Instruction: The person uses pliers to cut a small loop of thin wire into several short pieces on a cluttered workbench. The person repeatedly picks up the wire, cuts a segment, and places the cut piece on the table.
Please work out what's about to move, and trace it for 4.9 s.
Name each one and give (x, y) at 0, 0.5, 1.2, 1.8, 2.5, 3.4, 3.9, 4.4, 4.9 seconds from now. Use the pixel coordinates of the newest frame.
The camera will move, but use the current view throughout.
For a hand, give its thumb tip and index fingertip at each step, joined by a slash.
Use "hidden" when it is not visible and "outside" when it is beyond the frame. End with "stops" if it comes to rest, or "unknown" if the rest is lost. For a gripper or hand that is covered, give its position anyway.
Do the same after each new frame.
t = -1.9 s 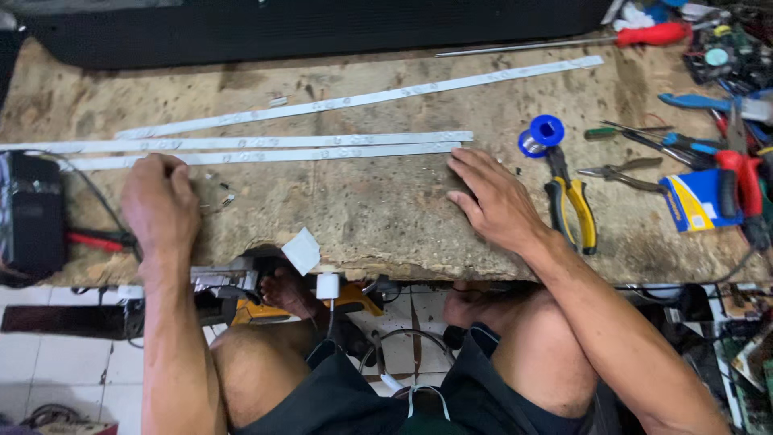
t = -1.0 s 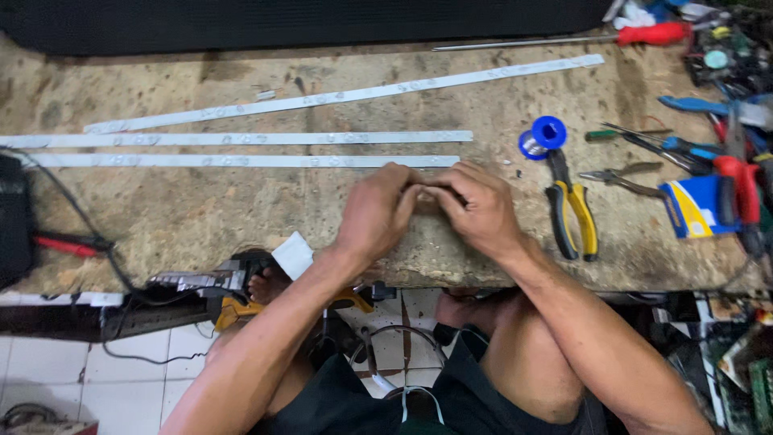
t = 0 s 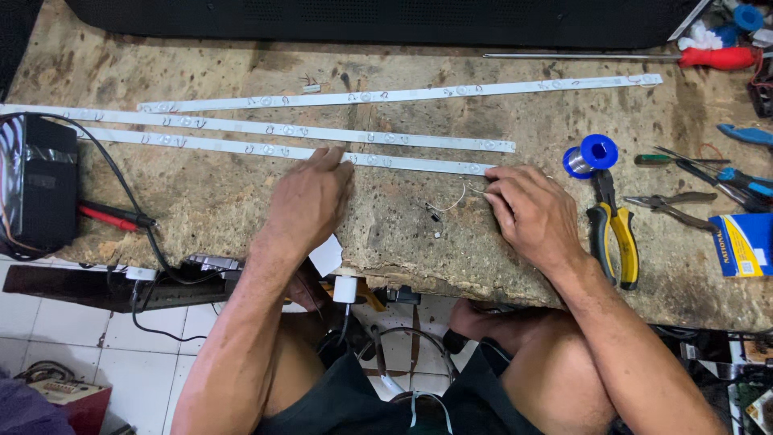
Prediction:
thin wire loop: (454, 198) (458, 197) (456, 196) (471, 199) hidden hidden hidden hidden hidden
left hand: (347, 184)/(350, 174) (384, 133)/(369, 108) (384, 124)/(378, 107) (463, 201)/(467, 197) (449, 178)/(448, 176) (453, 169)/(452, 169) (442, 159)/(444, 156) (445, 166)/(442, 165) (447, 167)/(444, 164)
right hand: (487, 193)/(490, 194) (489, 193)/(492, 194) (488, 192)/(492, 192) (482, 196)/(489, 197) (502, 176)/(502, 166) (492, 169)/(494, 169) (509, 168)/(512, 169) (544, 165)/(551, 161) (584, 218)/(605, 190)

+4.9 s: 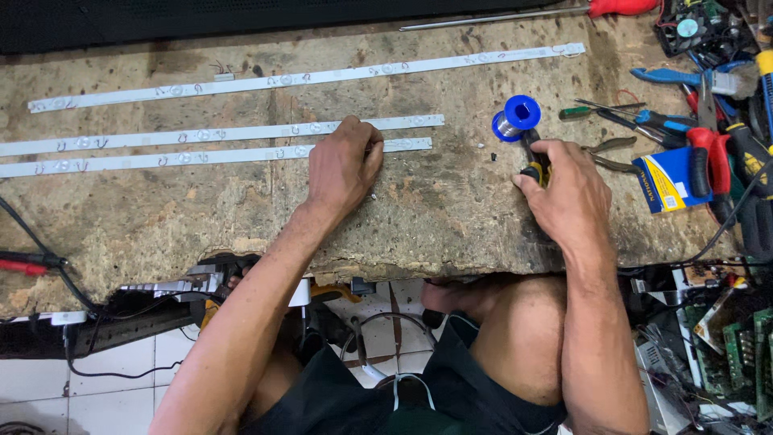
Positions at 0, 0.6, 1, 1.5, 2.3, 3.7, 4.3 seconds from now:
yellow and black cutting pliers: (539, 172) (547, 172) (548, 177) (570, 155) (464, 183) (433, 172) (433, 171)
right hand: (519, 179)/(534, 148) (538, 180)/(547, 150) (533, 199)/(569, 182) (572, 171)/(582, 169) (463, 210)/(475, 209) (431, 192)/(445, 190) (431, 193)/(446, 194)

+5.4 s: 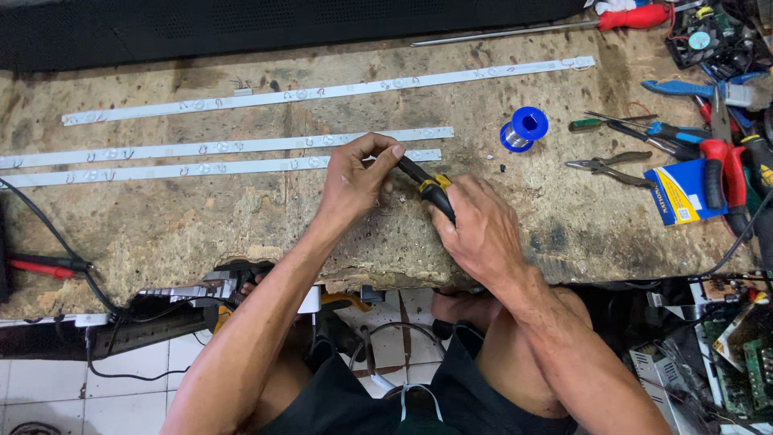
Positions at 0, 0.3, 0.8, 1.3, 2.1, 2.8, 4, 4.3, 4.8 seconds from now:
yellow and black cutting pliers: (436, 188) (442, 199) (517, 201) stops
thin wire loop: (397, 157) (396, 170) (393, 192) (392, 187) (393, 201) (387, 209) (397, 206) stops
left hand: (400, 147)/(402, 148) (399, 144)/(400, 148) (411, 154)/(413, 161) (401, 156)/(411, 156) (391, 170)/(387, 127) (402, 184)/(391, 133) (405, 173)/(403, 178) stops
right hand: (435, 204)/(450, 206) (437, 211)/(453, 208) (462, 171)/(459, 165) (422, 155)/(420, 154) (410, 166)/(411, 164) (403, 174)/(403, 174) (409, 167)/(403, 163) stops

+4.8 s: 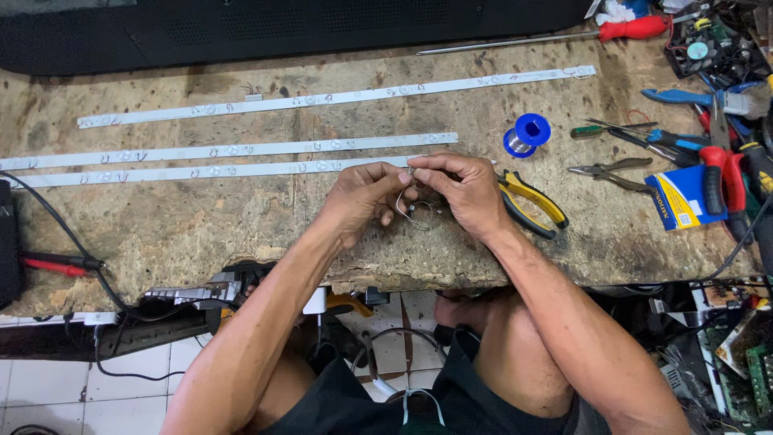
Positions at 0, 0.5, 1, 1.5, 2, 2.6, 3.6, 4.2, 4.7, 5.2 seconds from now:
yellow and black cutting pliers: (524, 198) (524, 198) (524, 198) (524, 198) (524, 198) (511, 192) (458, 206) (461, 209) (457, 213) (488, 192)
thin wire loop: (405, 209) (403, 209) (409, 208) (407, 211) (411, 212) (411, 212) (409, 207) (404, 206) (396, 206) (404, 187)
left hand: (411, 176)/(410, 180) (415, 177)/(413, 182) (412, 182)/(412, 182) (413, 183)/(411, 184) (409, 183)/(410, 182) (408, 179)/(412, 180) (410, 180)/(412, 176) (409, 181)/(411, 174) (398, 176)/(400, 173) (378, 164)/(386, 159)
right hand: (415, 171)/(411, 163) (412, 171)/(411, 168) (420, 164)/(418, 165) (420, 164)/(419, 164) (450, 167)/(448, 159) (504, 208)/(523, 204) (452, 223)/(477, 224) (451, 224)/(473, 229) (445, 222)/(459, 231) (465, 206)/(487, 214)

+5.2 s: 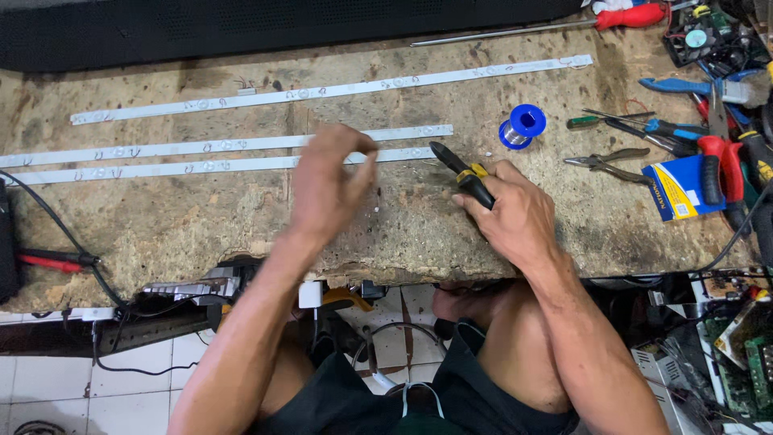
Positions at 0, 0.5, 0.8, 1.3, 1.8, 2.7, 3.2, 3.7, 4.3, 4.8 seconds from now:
yellow and black cutting pliers: (472, 180) (465, 191) (459, 184) (454, 188) (456, 189) (456, 191) (462, 196) (458, 197) stops
thin wire loop: (398, 179) (406, 159) (408, 165) stops
left hand: (371, 156)/(378, 151) (404, 166)/(405, 159) (406, 171)/(406, 165) (401, 173)/(401, 164) (402, 174)/(402, 166) stops
right hand: (459, 198)/(482, 206) (445, 203)/(467, 208) (449, 202)/(460, 203) (450, 202)/(463, 208) (457, 205)/(469, 210) stops

